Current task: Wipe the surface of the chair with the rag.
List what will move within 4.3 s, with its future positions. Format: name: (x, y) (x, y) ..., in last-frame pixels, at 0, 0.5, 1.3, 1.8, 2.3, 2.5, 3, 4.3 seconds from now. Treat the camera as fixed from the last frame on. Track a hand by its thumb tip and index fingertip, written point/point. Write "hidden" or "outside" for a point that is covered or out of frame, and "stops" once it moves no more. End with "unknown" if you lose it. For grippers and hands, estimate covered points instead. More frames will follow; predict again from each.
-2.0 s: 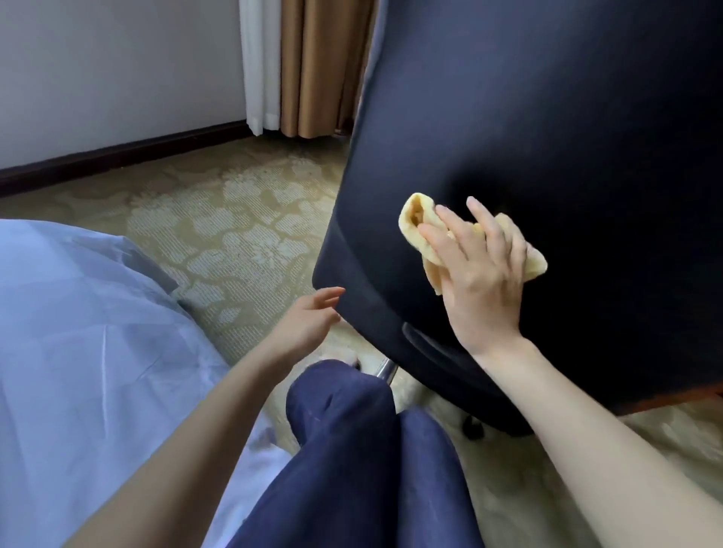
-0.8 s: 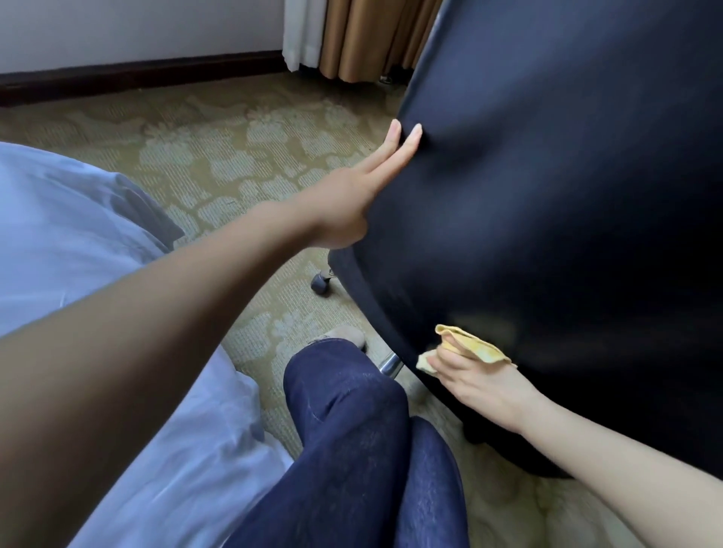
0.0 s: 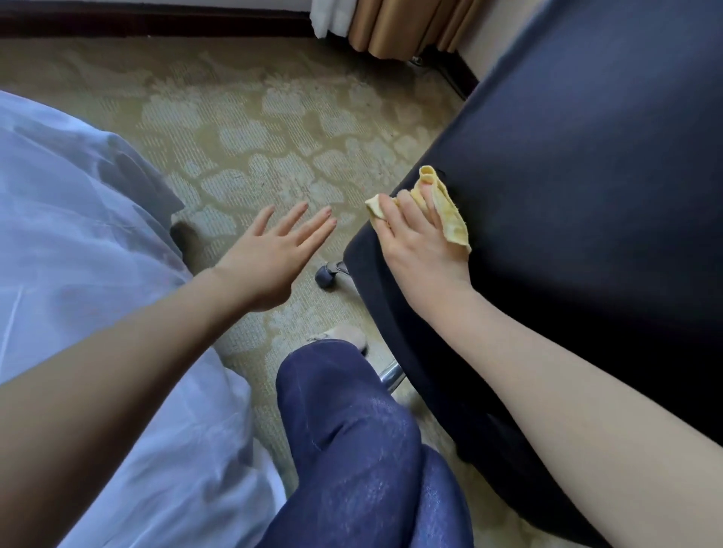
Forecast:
yellow rag: (425, 208) (381, 263) (540, 391) (441, 281) (477, 411) (490, 456) (580, 471) (635, 496)
left hand: (274, 259)/(335, 209) (293, 301)/(326, 243) (445, 254)/(410, 226) (433, 247)/(409, 225) (428, 249)/(404, 229) (431, 245)/(401, 223) (471, 316)/(432, 277) (482, 311)/(452, 284)
right hand: (400, 235)/(384, 201) (365, 282)/(353, 259) (537, 415)/(512, 395) (435, 317)/(417, 290) unknown

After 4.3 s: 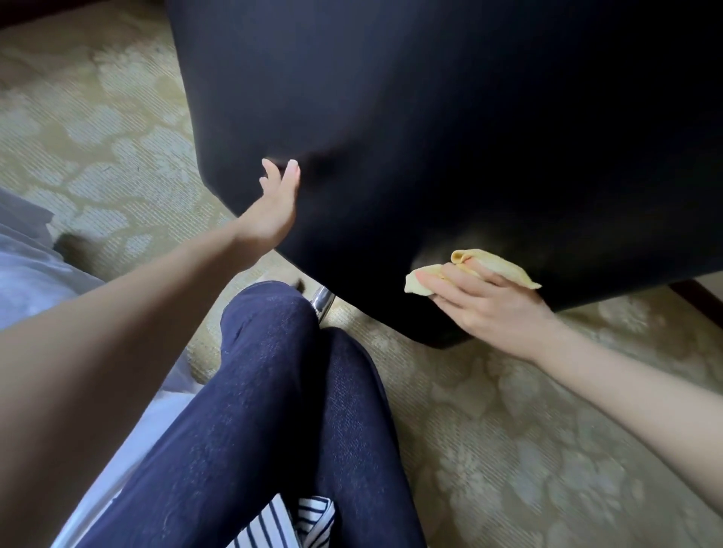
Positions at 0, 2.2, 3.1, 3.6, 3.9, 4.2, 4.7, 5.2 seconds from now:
yellow rag: (470, 271) hidden (466, 311) (562, 176) outside outside (315, 174) (399, 248)

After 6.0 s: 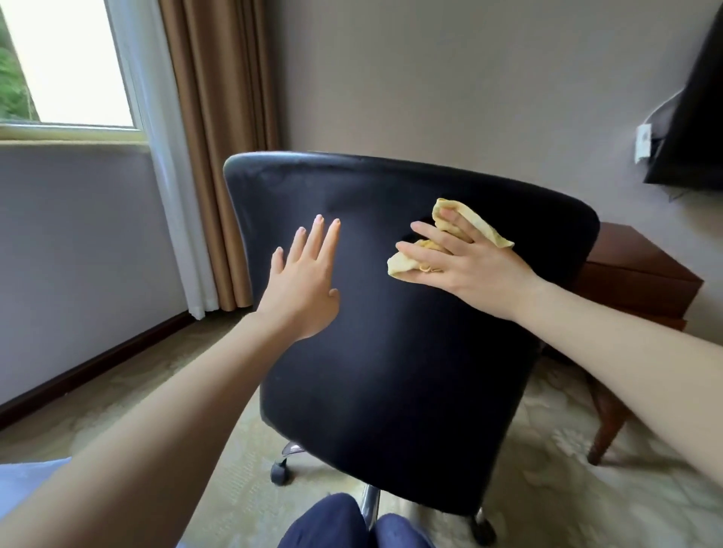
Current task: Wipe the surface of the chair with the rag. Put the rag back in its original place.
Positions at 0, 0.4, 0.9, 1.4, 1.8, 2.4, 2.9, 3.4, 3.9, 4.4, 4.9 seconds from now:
yellow rag: (445, 237) (440, 156) (429, 166) (440, 162) (501, 171) (633, 133) outside outside outside outside outside
left hand: (330, 283)/(331, 213) (344, 209)/(343, 139) (390, 138)/(361, 163) (396, 140)/(368, 167) (494, 133)/(454, 140) (603, 128)/(602, 99) outside outside outside outside outside
right hand: (453, 260)/(409, 263) (425, 174)/(385, 149) (391, 163)/(399, 168) (405, 144)/(394, 140) (474, 152)/(452, 147) (643, 119)/(631, 102) outside outside outside outside outside

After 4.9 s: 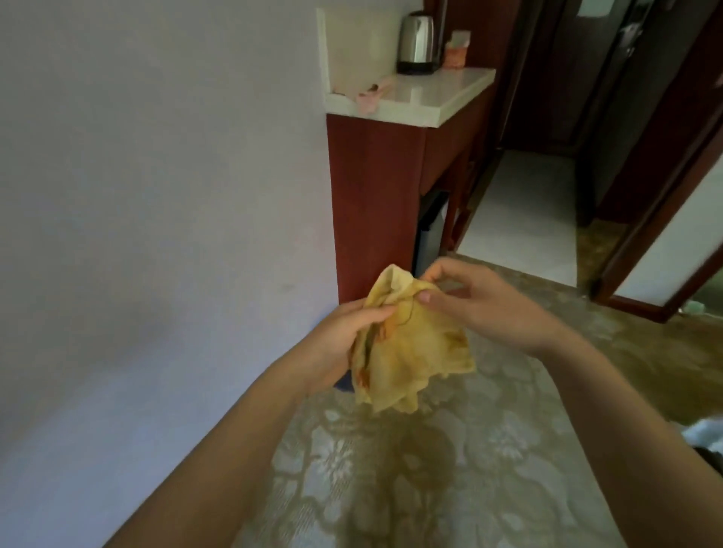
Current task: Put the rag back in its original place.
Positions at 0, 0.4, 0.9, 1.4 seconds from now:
yellow rag: (407, 341) (406, 173) (418, 95) (410, 100)
left hand: (398, 311)/(410, 306) (396, 174)/(393, 164) (410, 88)/(409, 70) (398, 90)/(394, 80)
right hand: (412, 294)/(416, 300) (411, 137)/(414, 142) (426, 66)/(430, 67) (411, 77)/(416, 80)

